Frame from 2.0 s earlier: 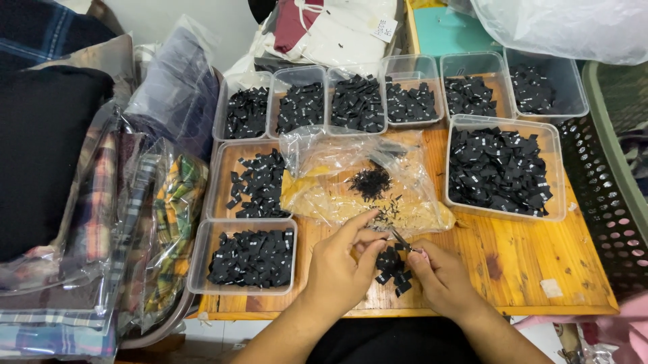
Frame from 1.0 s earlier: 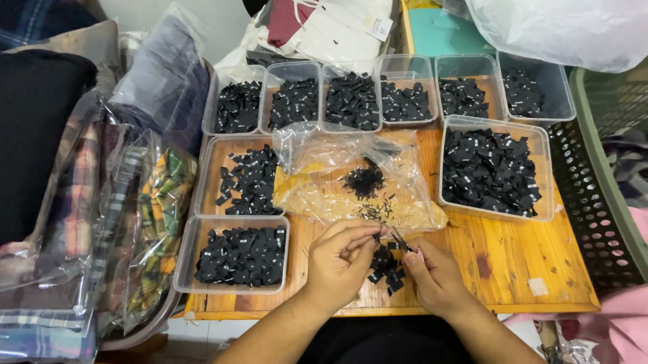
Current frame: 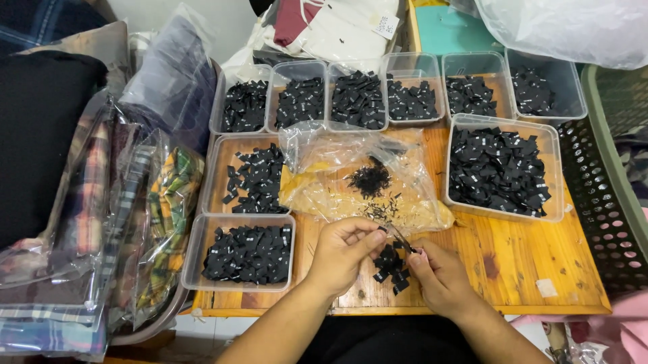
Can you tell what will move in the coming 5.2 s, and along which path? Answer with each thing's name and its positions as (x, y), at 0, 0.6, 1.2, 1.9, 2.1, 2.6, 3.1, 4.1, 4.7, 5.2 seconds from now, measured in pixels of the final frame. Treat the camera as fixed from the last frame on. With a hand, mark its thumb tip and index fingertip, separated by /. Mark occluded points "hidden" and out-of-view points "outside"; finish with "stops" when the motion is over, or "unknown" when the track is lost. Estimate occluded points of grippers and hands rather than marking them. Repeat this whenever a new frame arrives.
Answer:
left hand: (383, 236)/(384, 233) (381, 233)/(384, 227) (388, 240)/(390, 236) (390, 241)/(391, 242) (390, 242)/(391, 243) (389, 241)/(390, 242) (390, 240)/(391, 240) (391, 242)/(391, 247) (391, 239)/(393, 238) (371, 231)/(386, 228)

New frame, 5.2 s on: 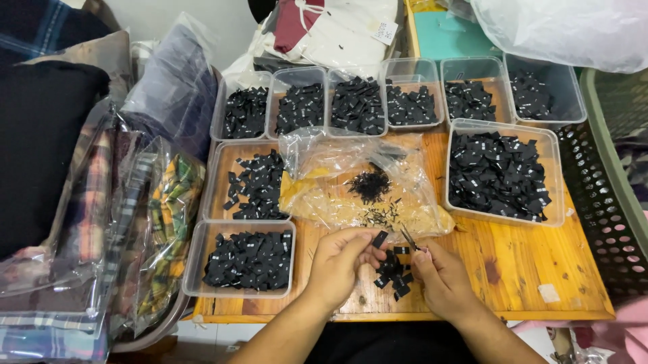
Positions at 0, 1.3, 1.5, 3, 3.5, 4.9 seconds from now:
left hand: (370, 237)/(386, 234) (278, 215)/(279, 201) (343, 252)/(351, 247) (382, 241)/(385, 230) (384, 241)/(387, 232) (382, 236)/(391, 228)

